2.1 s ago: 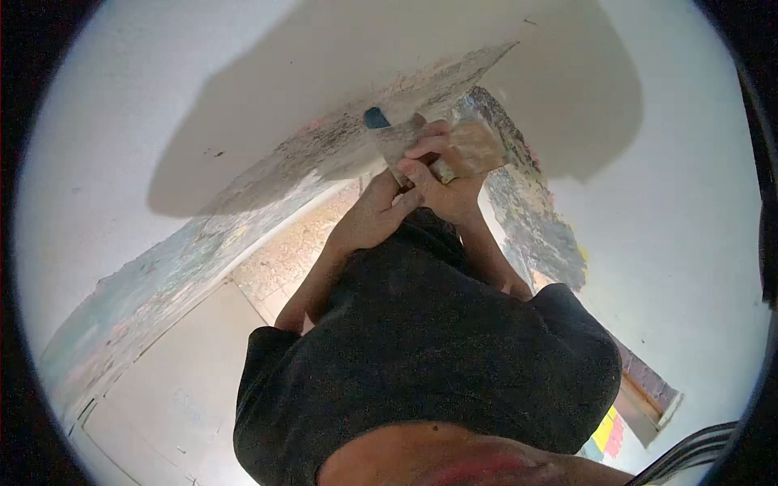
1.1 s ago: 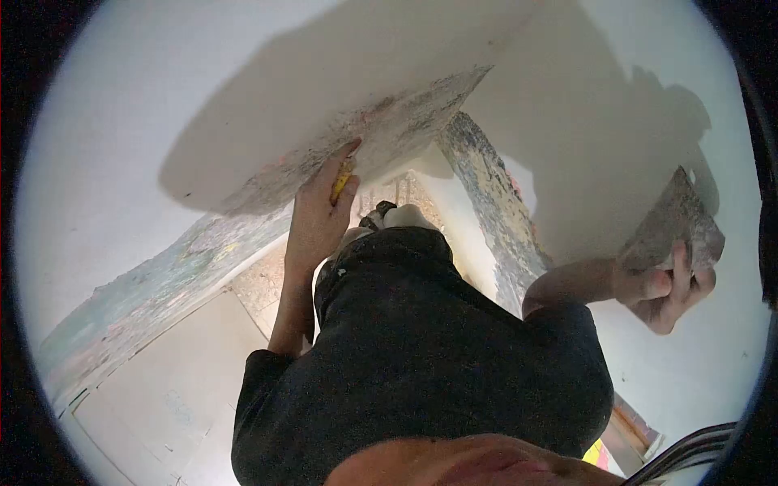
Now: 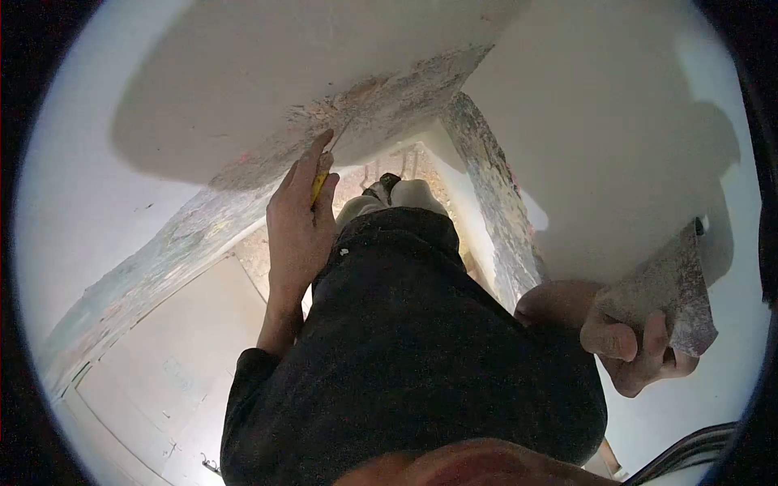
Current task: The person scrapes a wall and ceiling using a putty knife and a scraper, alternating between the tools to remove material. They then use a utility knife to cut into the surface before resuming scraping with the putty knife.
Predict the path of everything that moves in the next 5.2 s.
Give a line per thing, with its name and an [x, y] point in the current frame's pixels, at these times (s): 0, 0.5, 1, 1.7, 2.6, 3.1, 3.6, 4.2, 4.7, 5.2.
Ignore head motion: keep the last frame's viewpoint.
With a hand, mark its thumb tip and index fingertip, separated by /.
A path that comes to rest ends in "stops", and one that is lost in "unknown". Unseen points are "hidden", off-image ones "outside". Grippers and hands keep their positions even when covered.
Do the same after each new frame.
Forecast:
yellow-handled putty knife: [334, 146] [335, 149] [338, 151] [355, 134] [354, 135] [357, 131] [373, 128] [321, 157] [348, 138] [326, 158]
wide gray metal scraper: [666, 295] [499, 142] [487, 103] [500, 97] [496, 105] [500, 104] [494, 108] [488, 102] [488, 107] [484, 101]
left hand: [334, 172]/[331, 132] [341, 166]/[335, 128] [344, 170]/[340, 133] [358, 162]/[348, 134] [358, 165]/[346, 144] [369, 157]/[355, 130] [384, 152]/[369, 129] [328, 185]/[314, 161] [353, 168]/[341, 143] [336, 188]/[320, 167]
right hand: [631, 345]/[658, 325] [477, 140]/[475, 112] [467, 99]/[471, 75] [477, 100]/[480, 83] [475, 106]/[477, 91] [480, 104]/[483, 89] [475, 111]/[479, 94] [475, 102]/[481, 87] [473, 107]/[478, 91] [470, 102]/[472, 86]

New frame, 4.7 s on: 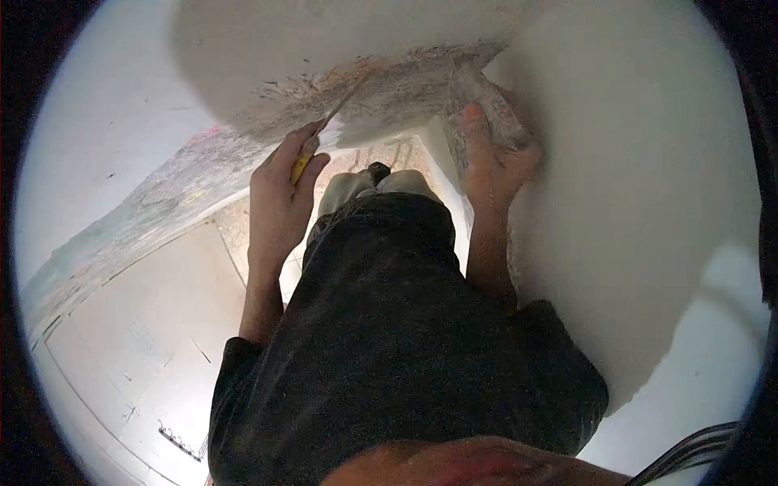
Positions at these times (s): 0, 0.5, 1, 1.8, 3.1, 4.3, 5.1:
yellow-handled putty knife: [326, 122] [301, 141] [269, 145] [267, 146] [285, 131] [308, 135] [316, 154]
wide gray metal scraper: [489, 111] [485, 103] [470, 103] [460, 106] [449, 112] [413, 158] [355, 192]
left hand: [326, 155]/[318, 126] [306, 175]/[293, 150] [275, 181]/[263, 155] [277, 169]/[286, 155] [292, 146]/[299, 156] [314, 156]/[325, 168] [312, 176]/[329, 147]
right hand: [472, 108]/[480, 92] [468, 101]/[475, 85] [453, 100]/[464, 83] [452, 104]/[459, 85] [443, 110]/[449, 93] [400, 161]/[400, 142] [332, 199]/[344, 169]

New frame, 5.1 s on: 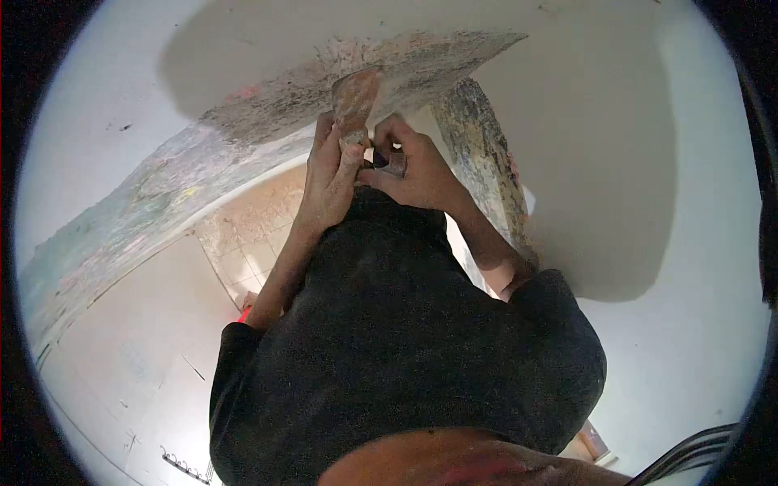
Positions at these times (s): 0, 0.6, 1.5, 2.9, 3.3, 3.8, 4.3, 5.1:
yellow-handled putty knife: [354, 124] [414, 143] [389, 97] [390, 94] [389, 91] [389, 88] [385, 88] [344, 102]
wide gray metal scraper: [389, 164] [385, 195] [278, 183] [255, 176] [257, 176] [250, 179] [251, 191] [257, 196]
left hand: [357, 142]/[360, 121] [380, 218]/[380, 178] [276, 180]/[271, 170] [253, 177]/[250, 166] [254, 177]/[251, 167] [245, 181]/[242, 170] [244, 191]/[241, 184] [251, 199]/[248, 190]
right hand: [366, 172]/[376, 142] [361, 189]/[363, 170] [373, 131]/[366, 114] [377, 130]/[374, 119] [373, 125]/[373, 113] [367, 125]/[373, 116] [368, 126]/[379, 127] [333, 142]/[341, 139]

